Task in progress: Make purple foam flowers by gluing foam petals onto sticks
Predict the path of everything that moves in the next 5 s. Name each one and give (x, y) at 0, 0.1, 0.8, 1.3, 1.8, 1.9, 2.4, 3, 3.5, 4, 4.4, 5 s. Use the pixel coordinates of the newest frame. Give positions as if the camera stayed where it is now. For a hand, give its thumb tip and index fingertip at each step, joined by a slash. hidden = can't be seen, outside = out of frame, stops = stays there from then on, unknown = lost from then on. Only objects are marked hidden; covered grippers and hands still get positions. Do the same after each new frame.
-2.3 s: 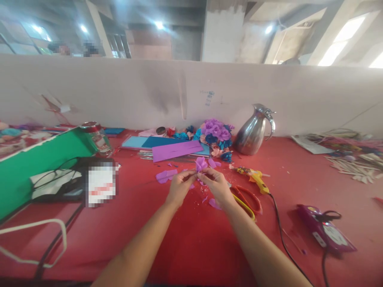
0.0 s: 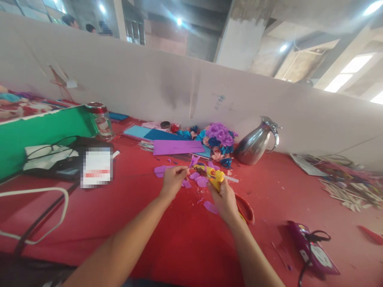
purple foam flower on a stick: (194, 162) (194, 162) (194, 162) (192, 158) (198, 160) (200, 162) (202, 165) (198, 167) (198, 167) (201, 166) (196, 169) (195, 170)
yellow hot glue gun: (214, 176) (215, 176) (216, 175) (253, 177) (258, 189) stops
left hand: (189, 170)/(191, 172) (188, 170)/(191, 172) (189, 169)/(190, 171) (191, 167)/(189, 168) (196, 171)/(194, 172) (199, 173)/(196, 173) (198, 171)/(196, 169) (196, 174)/(196, 172) (197, 174)/(196, 173) (199, 176)/(199, 172) (197, 177)/(196, 175) (197, 177)/(195, 177)
right hand: (209, 182)/(211, 179) (209, 182)/(212, 180) (211, 182)/(213, 180) (246, 177)/(246, 182) (197, 171)/(193, 171) (195, 172)/(194, 170) (200, 175)/(199, 176) (198, 176)/(197, 177) (197, 176)/(197, 179) (200, 174)/(199, 177) (198, 176)/(197, 180) (196, 176)/(196, 179)

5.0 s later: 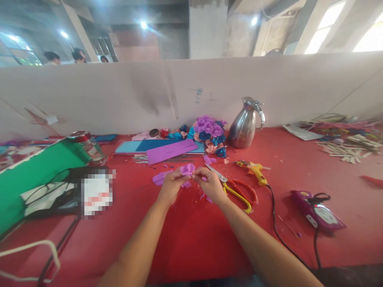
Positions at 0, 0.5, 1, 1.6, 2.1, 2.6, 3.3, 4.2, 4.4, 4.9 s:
purple foam flower on a stick: (188, 171) (189, 172) (190, 172) (191, 172) (192, 171) (191, 170) (176, 160) (177, 162) (175, 160) hidden
left hand: (192, 177)/(190, 177) (194, 175)/(195, 175) (194, 174)/(196, 173) (193, 176)/(196, 174) (193, 175)/(195, 175) (193, 175)/(193, 178) (181, 167)/(178, 167) stops
right hand: (190, 176)/(191, 178) (192, 177)/(190, 176) (192, 177)/(190, 177) (194, 176)/(188, 177) (195, 176)/(188, 176) (193, 185)/(183, 186) (211, 167)/(208, 165) (195, 175)/(194, 177) (195, 175)/(195, 177) (192, 177)/(190, 180)

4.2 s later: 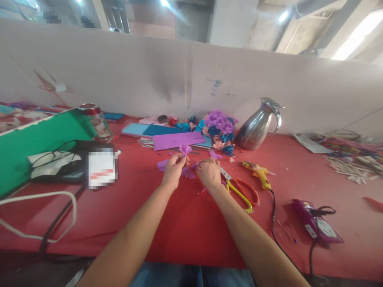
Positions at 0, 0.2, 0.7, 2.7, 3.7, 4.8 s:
purple foam flower on a stick: (185, 151) (183, 149) hidden (194, 178) (194, 178) (190, 167)
yellow hot glue gun: (260, 172) (260, 172) (260, 172) hidden (220, 184) hidden

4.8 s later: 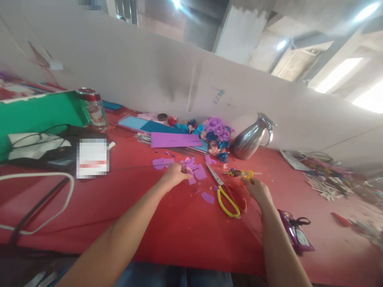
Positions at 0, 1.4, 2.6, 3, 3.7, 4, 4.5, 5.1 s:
purple foam flower on a stick: (186, 168) (193, 154) (199, 160) stops
left hand: (191, 176)/(190, 175) (196, 162)/(194, 166) (200, 165)/(198, 168) (201, 166)/(199, 168) (201, 167)/(200, 169) (201, 167)/(201, 168) (201, 167)/(202, 168) (201, 168)/(199, 172)

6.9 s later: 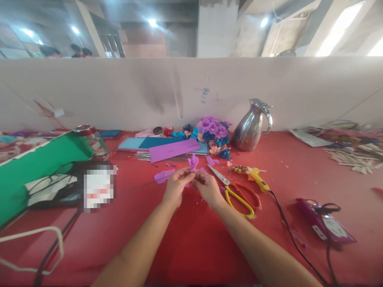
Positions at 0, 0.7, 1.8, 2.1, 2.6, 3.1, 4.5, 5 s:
purple foam flower on a stick: (193, 163) (194, 170) (197, 170) (196, 171) (195, 170) (196, 170) (194, 170) (197, 175)
left hand: (195, 174)/(195, 170) (192, 172)/(193, 171) (196, 174)/(198, 170) (196, 174)/(198, 170) (195, 172)/(198, 170) (195, 173)/(198, 170) (194, 173)/(194, 176) (200, 180)/(200, 177)
right hand: (190, 179)/(190, 182) (201, 168)/(200, 170) (205, 165)/(202, 168) (203, 167)/(203, 171) (204, 167)/(203, 172) (203, 168)/(204, 171) (193, 176)/(194, 181) (212, 165)/(210, 170)

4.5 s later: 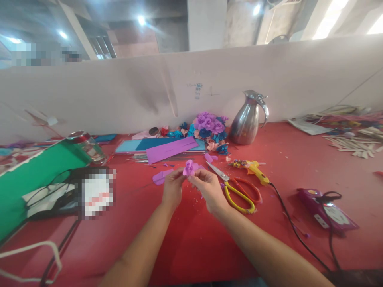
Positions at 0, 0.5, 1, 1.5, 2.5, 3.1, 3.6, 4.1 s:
purple foam flower on a stick: (190, 169) (194, 174) (205, 189) (205, 192) (203, 192) (201, 186) (189, 171) (189, 170)
left hand: (191, 172)/(191, 175) (197, 178)/(198, 175) (207, 193)/(207, 192) (206, 195)/(206, 195) (203, 194)/(204, 195) (202, 189)/(203, 189) (191, 174)/(192, 173) (189, 172)/(189, 179)
right hand: (189, 176)/(191, 181) (208, 162)/(207, 167) (203, 184)/(202, 183) (206, 186)/(203, 185) (203, 184)/(202, 186) (202, 174)/(201, 171) (195, 168)/(197, 175) (187, 176)/(190, 180)

